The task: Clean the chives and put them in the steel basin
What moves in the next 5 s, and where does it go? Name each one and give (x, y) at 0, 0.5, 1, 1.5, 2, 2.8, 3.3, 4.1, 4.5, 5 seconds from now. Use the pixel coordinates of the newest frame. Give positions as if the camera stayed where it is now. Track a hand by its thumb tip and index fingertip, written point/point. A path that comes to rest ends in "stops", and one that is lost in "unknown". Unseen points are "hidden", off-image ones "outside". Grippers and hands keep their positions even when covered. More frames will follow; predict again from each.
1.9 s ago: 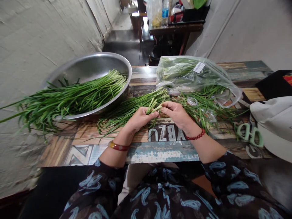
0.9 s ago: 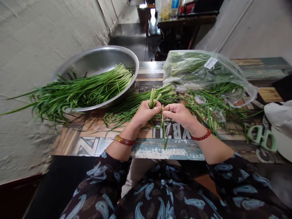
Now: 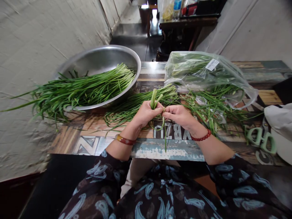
small bunch of chives: (153, 105) (153, 105) (154, 105) (155, 106) (152, 104) (153, 104) (157, 108) stops
single chive stalk: (165, 130) (162, 129) (160, 128) (159, 127) (157, 119) (166, 124) (163, 120) hidden hidden hidden
left hand: (165, 109)/(161, 112) (163, 110)/(161, 112) (164, 110)/(161, 113) (163, 110)/(162, 112) (164, 107)/(159, 108) (166, 106)/(163, 109) (171, 110)/(167, 115) (171, 111)/(164, 118) stops
right hand: (160, 115)/(165, 119) (161, 114)/(164, 117) (163, 110)/(165, 112) (163, 109)/(164, 111) (167, 106)/(168, 107) (164, 108)/(164, 111) (168, 103)/(170, 105) (172, 105)/(170, 101) (176, 98)/(176, 101) (180, 97)/(168, 96)

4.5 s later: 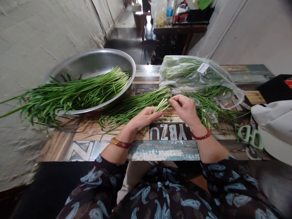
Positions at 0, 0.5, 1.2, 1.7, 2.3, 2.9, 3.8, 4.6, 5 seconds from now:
small bunch of chives: (155, 112) (154, 111) (123, 101) (139, 106) (137, 104) (139, 103) (148, 107) (149, 108) (147, 106)
left hand: (165, 112)/(162, 119) (164, 112)/(161, 120) (133, 90)/(132, 96) (148, 99)/(148, 104) (146, 97)/(146, 101) (151, 99)/(150, 102) (161, 109)/(157, 111) (162, 110)/(159, 110) (159, 107)/(157, 108)
right hand: (170, 100)/(171, 103) (174, 99)/(162, 98) (171, 115)/(171, 117) (166, 108)/(162, 107) (170, 104)/(167, 100) (174, 97)/(172, 99) (165, 105)/(161, 105) (169, 101)/(168, 103) (172, 107)/(170, 106)

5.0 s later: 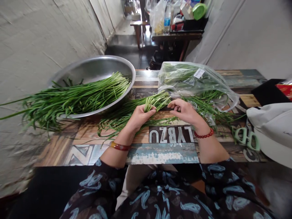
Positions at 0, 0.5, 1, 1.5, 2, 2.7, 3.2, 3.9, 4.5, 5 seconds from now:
small bunch of chives: (146, 109) (148, 111) (147, 110) (148, 110) (138, 107) (139, 107) (149, 112) (152, 115) (147, 110) (136, 106)
left hand: (158, 111)/(156, 111) (158, 113)/(156, 115) (157, 111)/(158, 109) (159, 112)/(155, 116) (150, 101)/(148, 105) (152, 103)/(152, 105) (162, 114)/(159, 118) (163, 115)/(155, 121) (158, 108)/(154, 115) (149, 100)/(147, 104)
right hand: (171, 110)/(169, 109) (161, 112)/(161, 111) (166, 105)/(166, 107) (178, 96)/(175, 101) (169, 104)/(167, 104) (173, 99)/(172, 103) (173, 99)/(172, 106) (182, 95)/(177, 103) (175, 98)/(171, 100) (170, 105)/(169, 106)

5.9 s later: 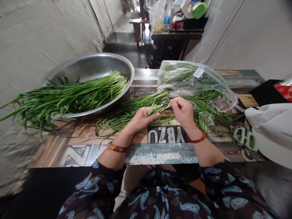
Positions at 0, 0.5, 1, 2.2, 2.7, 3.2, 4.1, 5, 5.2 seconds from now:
small bunch of chives: (149, 113) (149, 113) (143, 109) (147, 112) (149, 113) (150, 114) (146, 109) (139, 93) (170, 89)
left hand: (162, 115)/(158, 120) (162, 114)/(157, 120) (154, 106)/(153, 111) (160, 113)/(158, 119) (163, 116)/(161, 118) (162, 114)/(159, 119) (158, 107)/(154, 116) (133, 11)/(145, 43) (193, 22)/(188, 48)
right hand: (172, 100)/(171, 107) (163, 105)/(164, 109) (172, 100)/(171, 104) (179, 96)/(175, 103) (165, 106)/(165, 109) (169, 109)/(162, 96) (156, 118)/(156, 96) (163, 102)/(161, 87) (162, 95)/(152, 75)

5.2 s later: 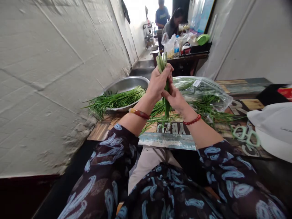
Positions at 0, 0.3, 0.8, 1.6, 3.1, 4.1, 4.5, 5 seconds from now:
small bunch of chives: (165, 88) (171, 104) (148, 96) (149, 110) hidden hidden hidden hidden
left hand: (170, 61)/(171, 70) (176, 80)/(174, 79) (138, 70)/(136, 80) (144, 88)/(143, 93) unknown
right hand: (160, 90)/(157, 83) (165, 89)/(165, 97) (164, 110)/(168, 115) (146, 118)/(149, 120) (167, 109)/(168, 114) (168, 113)/(169, 117) (167, 116)/(168, 118) (153, 139)/(150, 135)

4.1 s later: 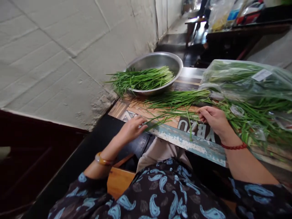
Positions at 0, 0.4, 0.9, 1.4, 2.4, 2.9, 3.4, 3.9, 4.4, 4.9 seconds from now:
single chive stalk: hidden hidden hidden hidden hidden (190, 96) (190, 95) (189, 97) (185, 99) (185, 100)
left hand: (148, 126)/(150, 123) (155, 134)/(159, 130) (172, 116)/(175, 114) (172, 111)/(175, 110) (183, 89)/(185, 89) (184, 97)/(184, 99) (184, 89)/(185, 92) (191, 94)/(191, 94) (193, 99)/(191, 104) (192, 100)/(191, 105)
right hand: (199, 109)/(197, 113) (196, 112)/(195, 115) (173, 135)/(169, 130) (214, 109)/(209, 108) (211, 92)/(207, 94) (202, 97)/(200, 97) (204, 96)/(206, 95) (201, 95)/(203, 97) (200, 95)/(198, 97) (198, 98)/(197, 101)

